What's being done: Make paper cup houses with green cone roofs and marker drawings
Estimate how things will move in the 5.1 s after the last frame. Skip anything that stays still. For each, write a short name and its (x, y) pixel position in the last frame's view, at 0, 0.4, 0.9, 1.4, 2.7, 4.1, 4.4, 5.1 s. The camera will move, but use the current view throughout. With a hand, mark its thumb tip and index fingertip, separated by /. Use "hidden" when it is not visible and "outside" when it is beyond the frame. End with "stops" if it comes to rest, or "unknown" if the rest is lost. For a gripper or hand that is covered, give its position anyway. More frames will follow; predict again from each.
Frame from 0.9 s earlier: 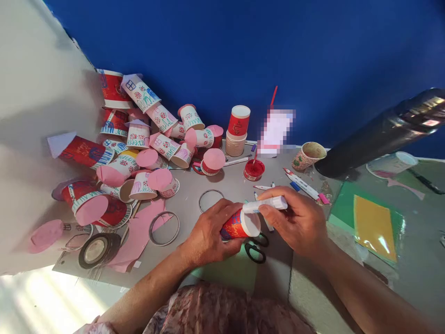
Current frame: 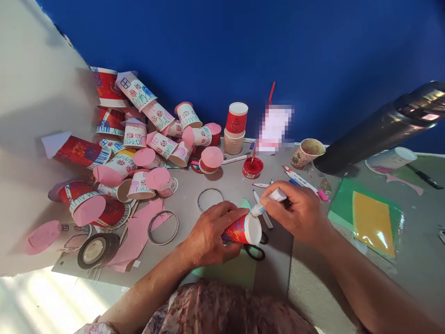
red paper cup with marker drawings: (242, 230) (238, 231) (235, 231) (234, 232) (234, 227) (240, 224) (219, 200) (211, 198)
white glue tube: (268, 201) (270, 230) (282, 237) (283, 229) (276, 213) (278, 182) (276, 189) (279, 210)
left hand: (235, 241)/(251, 212) (238, 245)/(250, 216) (246, 251)/(248, 223) (239, 245)/(244, 224) (241, 236)/(243, 216) (246, 244)/(246, 211) (227, 207)/(216, 186) (221, 203)/(207, 185)
right hand: (262, 199)/(267, 207) (261, 231)/(262, 234) (267, 236)/(267, 238) (271, 225)/(268, 230) (267, 208)/(269, 214) (275, 183)/(270, 177) (279, 189)/(274, 189) (241, 222)/(249, 217)

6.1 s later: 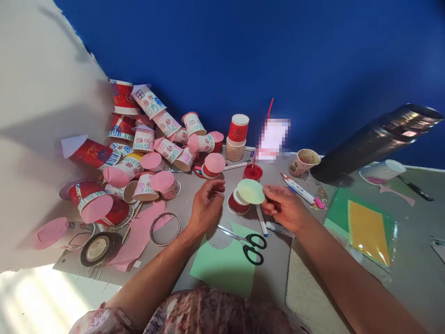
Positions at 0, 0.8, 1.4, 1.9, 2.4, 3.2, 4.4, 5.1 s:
red paper cup with marker drawings: (238, 201) (238, 201) (238, 201) (238, 201) (238, 201) (238, 201) (240, 211) (240, 212)
light green paper cone: (251, 191) (245, 197) (243, 193) (242, 192) (243, 193) (248, 193) (247, 195) (246, 196)
left hand: (224, 196)/(226, 184) (236, 201)/(240, 194) (231, 195)/(232, 190) (236, 196)/(232, 190) (236, 196)/(231, 190) (234, 199)/(237, 195) (234, 200)/(240, 187) (235, 200)/(242, 188)
right hand: (263, 190)/(267, 201) (252, 190)/(254, 195) (249, 201)/(245, 189) (247, 204)/(244, 190) (247, 205)/(245, 189) (256, 199)/(251, 188) (250, 202)/(246, 187) (249, 202)/(245, 188)

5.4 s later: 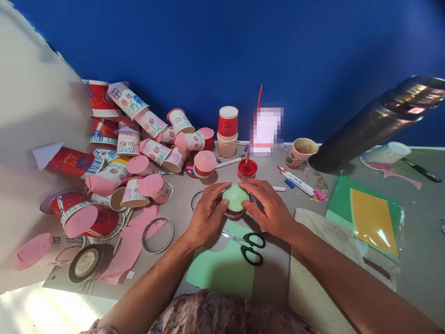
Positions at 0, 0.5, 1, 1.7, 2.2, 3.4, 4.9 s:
red paper cup with marker drawings: (234, 212) (234, 213) (235, 210) (234, 211) (233, 211) (235, 200) (234, 197)
light green paper cone: (235, 197) (236, 197) (236, 196) (236, 196) (235, 196) (220, 181) (214, 192)
left hand: (228, 200)/(232, 186) (230, 201)/(233, 189) (233, 205)/(232, 188) (225, 200)/(229, 194) (226, 202)/(224, 185) (202, 187)/(210, 184) (194, 181)/(217, 179)
right hand: (243, 202)/(238, 186) (240, 205)/(238, 187) (238, 206)/(237, 188) (241, 207)/(239, 187) (245, 206)/(243, 185) (255, 202)/(262, 219) (252, 199)/(260, 219)

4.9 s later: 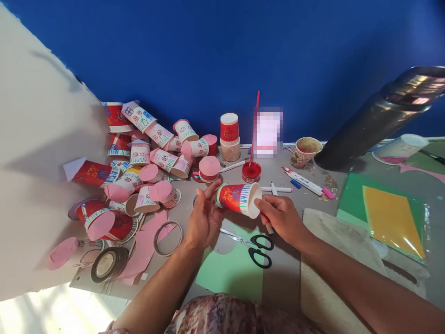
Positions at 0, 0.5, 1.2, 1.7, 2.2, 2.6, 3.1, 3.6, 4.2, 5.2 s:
red paper cup with marker drawings: (239, 199) (234, 207) (243, 196) (236, 207) (235, 207) (244, 210) (244, 216) stops
light green paper cone: (218, 195) (217, 193) (224, 185) (219, 191) (220, 190) (243, 200) stops
left hand: (199, 185)/(221, 181) (202, 186)/(224, 183) (209, 193)/(224, 191) (204, 187)/(217, 190) (223, 196)/(219, 184) (245, 211)/(242, 191) (234, 213)/(235, 194) (239, 220)/(235, 196) (233, 200)/(235, 190) (234, 201)/(241, 191)
right hand: (256, 200)/(265, 219) (252, 206)/(263, 224) (257, 199)/(266, 215) (255, 206)/(264, 224) (254, 205)/(255, 213) (260, 196)/(252, 187) (251, 203)/(244, 191) stops

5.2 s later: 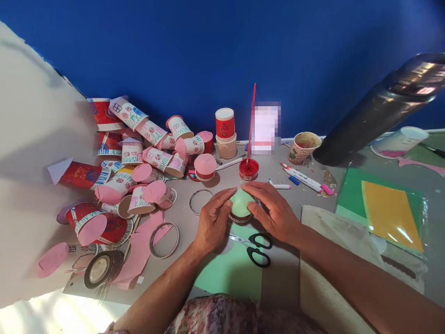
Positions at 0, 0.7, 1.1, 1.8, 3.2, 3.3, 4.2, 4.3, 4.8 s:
red paper cup with marker drawings: (241, 217) (240, 218) (243, 218) (244, 216) (124, 186) (120, 177) (130, 192) (132, 192) (133, 188)
light green paper cone: (241, 202) (243, 205) (244, 204) (243, 203) (107, 176) (103, 168) (118, 182) (119, 181) (117, 175)
left hand: (231, 201)/(238, 190) (234, 206)/(241, 192) (236, 209)/(239, 191) (238, 213)/(236, 188) (122, 184)/(74, 169) (116, 176)/(69, 161) (130, 190)/(97, 171) (131, 191)/(98, 173) (123, 199)/(108, 187)
right hand: (248, 204)/(240, 188) (243, 215)/(238, 188) (243, 216)/(238, 189) (253, 203)/(246, 187) (259, 197)/(252, 192) stops

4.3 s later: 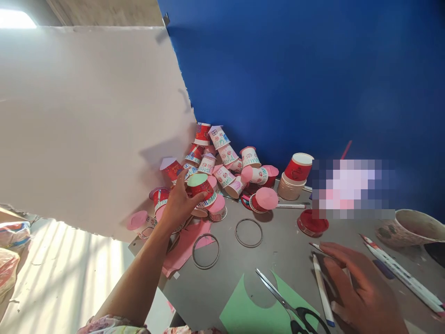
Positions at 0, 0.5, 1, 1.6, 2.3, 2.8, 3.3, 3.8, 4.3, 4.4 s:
red paper cup with white base: (298, 168) (298, 168) (298, 168) (298, 168) (298, 168) (297, 162) (297, 161) (298, 160) (299, 154) (304, 150)
left hand: (205, 192)/(190, 169) (204, 197)/(196, 183) (265, 265)/(269, 257) (261, 267)/(265, 260) (270, 212)/(267, 188) (288, 180)/(290, 153) (286, 178)/(288, 150) (285, 179)/(286, 161) stops
right hand: (328, 262)/(319, 250) (327, 258)/(318, 247) (398, 241)/(376, 240) (373, 273)/(357, 273) (313, 173)/(319, 175) (288, 155)/(307, 156) (291, 153)/(309, 155) (287, 151)/(308, 155) (294, 145)/(311, 146) (300, 139)/(316, 140)

